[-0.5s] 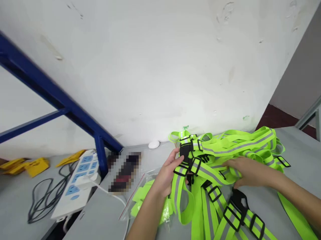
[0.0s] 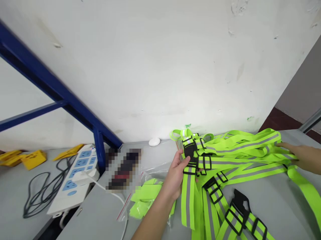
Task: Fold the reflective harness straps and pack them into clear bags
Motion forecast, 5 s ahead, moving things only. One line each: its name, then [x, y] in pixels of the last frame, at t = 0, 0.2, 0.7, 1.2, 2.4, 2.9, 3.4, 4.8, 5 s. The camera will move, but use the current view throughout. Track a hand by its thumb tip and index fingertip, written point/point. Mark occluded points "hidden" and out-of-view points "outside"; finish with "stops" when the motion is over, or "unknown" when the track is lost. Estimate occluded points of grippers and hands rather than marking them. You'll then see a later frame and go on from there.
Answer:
neon green reflective harness with black buckle: [216, 163] [216, 160] [213, 161] [212, 148] [215, 173] [220, 177] [225, 177] [222, 175] [221, 172]
left hand: [192, 156]/[188, 151] [191, 156]/[187, 150] [193, 156]/[189, 149] [185, 152]/[184, 147] [206, 164]/[197, 152] [214, 173]/[207, 155] [220, 186]/[223, 164] [218, 184]/[219, 163] [217, 183]/[216, 161]

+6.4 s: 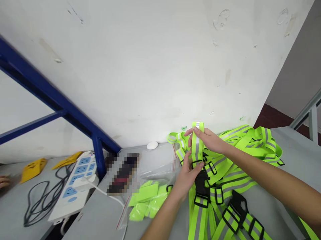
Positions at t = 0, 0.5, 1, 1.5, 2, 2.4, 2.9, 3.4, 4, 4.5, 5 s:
neon green reflective harness with black buckle: [202, 177] [198, 177] [202, 169] [201, 171] [203, 171] [207, 169] [205, 164] [201, 163] [201, 166] [211, 169] [210, 170]
left hand: [202, 160]/[193, 148] [183, 137]/[179, 140] [173, 130]/[170, 134] [195, 139]/[197, 138] [202, 171]/[196, 175] [202, 163]/[200, 164] [189, 159]/[186, 154] [195, 154]/[196, 158] [202, 160]/[201, 155] [210, 168]/[206, 155] [211, 170]/[204, 156]
right hand: [194, 126]/[183, 136] [191, 156]/[191, 156] [214, 141]/[217, 142] [193, 139]/[190, 129] [200, 133]/[203, 128] [205, 165]/[211, 170] [209, 155]/[210, 162] [202, 152]/[206, 160] [201, 159]/[212, 166] [195, 149]/[207, 146] [195, 132]/[193, 137]

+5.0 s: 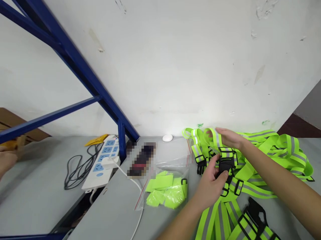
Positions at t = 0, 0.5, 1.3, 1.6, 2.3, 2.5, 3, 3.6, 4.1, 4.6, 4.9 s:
neon green reflective harness with black buckle: [227, 170] [223, 169] [213, 169] [212, 171] [214, 164] [213, 166] [221, 171] [213, 163] [214, 155] [214, 164] [215, 170]
left hand: [230, 171]/[221, 155] [225, 172]/[221, 156] [211, 155]/[214, 154] [209, 155]/[216, 155] [212, 153]/[210, 151] [213, 152]/[213, 149] [226, 166]/[222, 156] [214, 158]/[214, 154] [211, 155]/[208, 153] [212, 155]/[202, 147] [214, 162]/[201, 146]
right hand: [214, 129]/[210, 135] [220, 128]/[220, 122] [216, 133]/[221, 114] [220, 175]/[209, 162] [207, 200]/[200, 184] [216, 206]/[206, 191] [216, 153]/[217, 148] [217, 150]/[214, 147] [224, 139]/[225, 132] [219, 148]/[216, 143] [216, 157]/[208, 156]

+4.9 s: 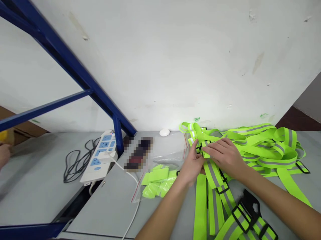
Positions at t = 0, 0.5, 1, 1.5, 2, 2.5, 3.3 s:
neon green reflective harness with black buckle: [210, 163] [206, 158] [212, 159] [217, 151] [219, 152] [215, 153] [216, 155]
left hand: [209, 156]/[197, 140] [200, 151]/[199, 142] [201, 144]/[202, 141] [217, 159]/[212, 144] [219, 157]/[216, 153] [216, 156]/[212, 143] [223, 158]/[215, 144]
right hand: [211, 151]/[202, 150] [207, 163]/[201, 160] [228, 159]/[206, 153] [219, 141]/[216, 139] [218, 134]/[220, 134] [213, 142]/[212, 139] [211, 144]/[225, 148]

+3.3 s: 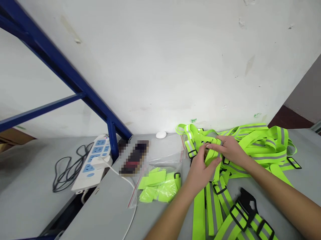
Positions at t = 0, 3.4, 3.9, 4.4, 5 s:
neon green reflective harness with black buckle: [213, 155] [204, 158] [206, 158] [207, 155] [210, 156]
right hand: [207, 144]/[221, 147] [284, 160]/[275, 162] [255, 166]/[253, 152] [290, 137]/[303, 148] [303, 177]/[303, 176]

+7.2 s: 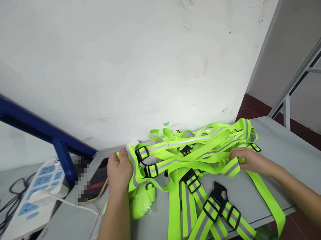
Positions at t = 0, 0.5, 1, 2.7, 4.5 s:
left hand: [124, 149]/[126, 155] [127, 149]/[129, 155] [128, 149]/[129, 153] [112, 151]/[116, 155] unknown
right hand: [236, 163]/[232, 164] [248, 126]/[248, 131] [213, 156]/[209, 152] [245, 140]/[245, 140] [245, 130]/[237, 124]

